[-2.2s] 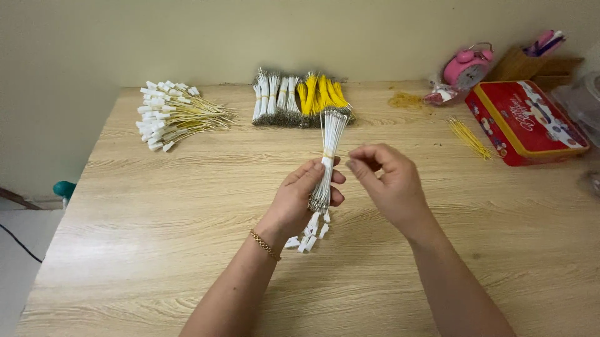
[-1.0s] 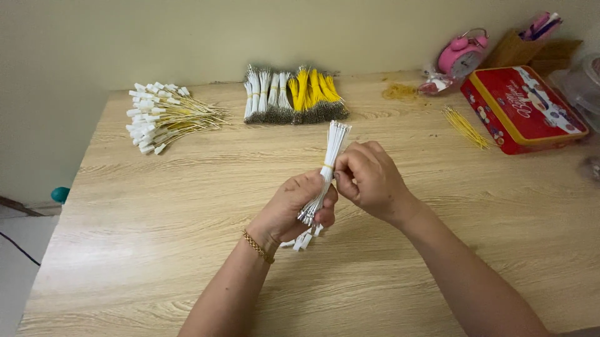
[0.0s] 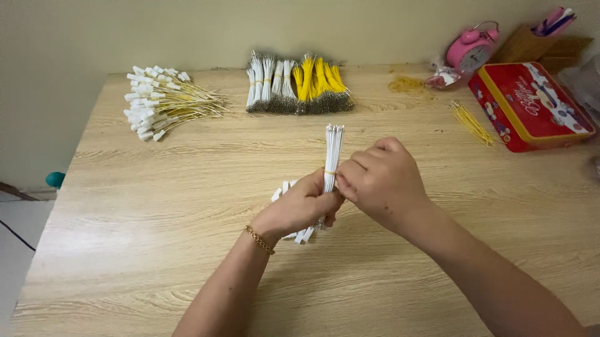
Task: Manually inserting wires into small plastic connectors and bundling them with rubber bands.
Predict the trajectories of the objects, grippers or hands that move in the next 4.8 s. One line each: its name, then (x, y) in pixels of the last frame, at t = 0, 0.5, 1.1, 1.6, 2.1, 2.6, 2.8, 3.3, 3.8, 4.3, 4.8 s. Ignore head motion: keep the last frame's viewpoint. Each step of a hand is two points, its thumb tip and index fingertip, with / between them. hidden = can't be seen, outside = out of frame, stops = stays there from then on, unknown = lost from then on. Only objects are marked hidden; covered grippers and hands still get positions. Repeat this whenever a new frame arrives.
bundle of white wires: (330, 175) (325, 176) (322, 173) (327, 176) (328, 171) (334, 175) (334, 175) (319, 157) (317, 154) (345, 174) (322, 160)
yellow rubber band: (330, 172) (328, 169) (324, 167) (329, 171) (339, 168) (350, 170) (348, 165) hidden hidden hidden hidden
left hand: (338, 201)/(341, 195) (334, 193)/(345, 174) (336, 192)/(346, 167) (337, 199)/(340, 186) (335, 181)/(341, 147) (334, 193)/(347, 154) (339, 191)/(350, 155) (324, 172)/(331, 128) (331, 165)/(329, 138) (344, 192)/(359, 171) (330, 171)/(325, 134)
right hand: (341, 174)/(352, 179) (342, 170)/(345, 174) (336, 171)/(339, 175) (338, 165)/(344, 176) (358, 180)/(358, 180) (378, 175)/(374, 177) (375, 159)/(369, 155) (359, 158)/(351, 144) (349, 161)/(347, 165) (376, 127)/(375, 129) (342, 161)/(340, 157)

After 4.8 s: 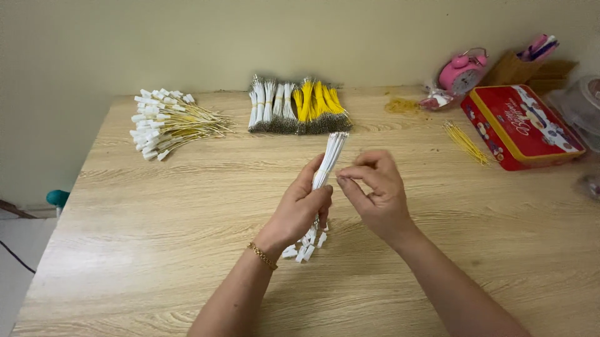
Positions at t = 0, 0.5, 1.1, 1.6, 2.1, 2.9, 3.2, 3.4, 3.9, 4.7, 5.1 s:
bundle of white wires: (322, 178) (348, 197) (334, 199) (337, 203) (401, 178) (444, 191) (447, 199) (436, 199) (431, 191) (432, 200) (432, 206)
pile of white plastic connectors: (306, 242) (306, 242) (306, 242) (306, 242) (314, 216) hidden hidden hidden hidden (230, 213) (230, 213)
small bunch of metal-tipped wires: hidden hidden hidden hidden hidden hidden hidden hidden hidden (384, 168) (320, 178)
left hand: (329, 188)/(325, 153) (340, 218)/(357, 187) (334, 217)/(350, 196) (331, 219)/(325, 195) (336, 192)/(332, 165) (302, 205)/(302, 192) (294, 207)/(289, 189) (285, 209)/(279, 191) (288, 207)/(279, 193) (295, 197)/(291, 180) (285, 183)/(295, 178)
right hand: (340, 179)/(339, 175) (376, 146)/(374, 148) (412, 103)/(411, 102) (334, 236)/(330, 170) (406, 189)/(407, 185) (442, 199)/(452, 196) (438, 221)/(451, 186) (426, 216)/(432, 198) (429, 199)/(433, 197) (377, 180)/(371, 170) (310, 191)/(310, 184)

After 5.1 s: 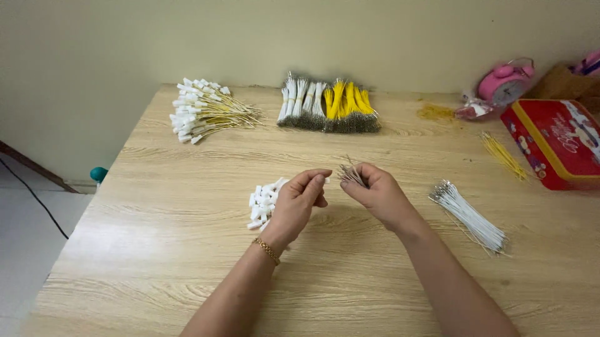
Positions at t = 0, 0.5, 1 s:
left hand: (319, 177)/(328, 172) (320, 183)/(324, 173) (325, 190)/(328, 179)
right hand: (343, 186)/(343, 179) (350, 188)/(348, 188) (342, 198)/(346, 193)

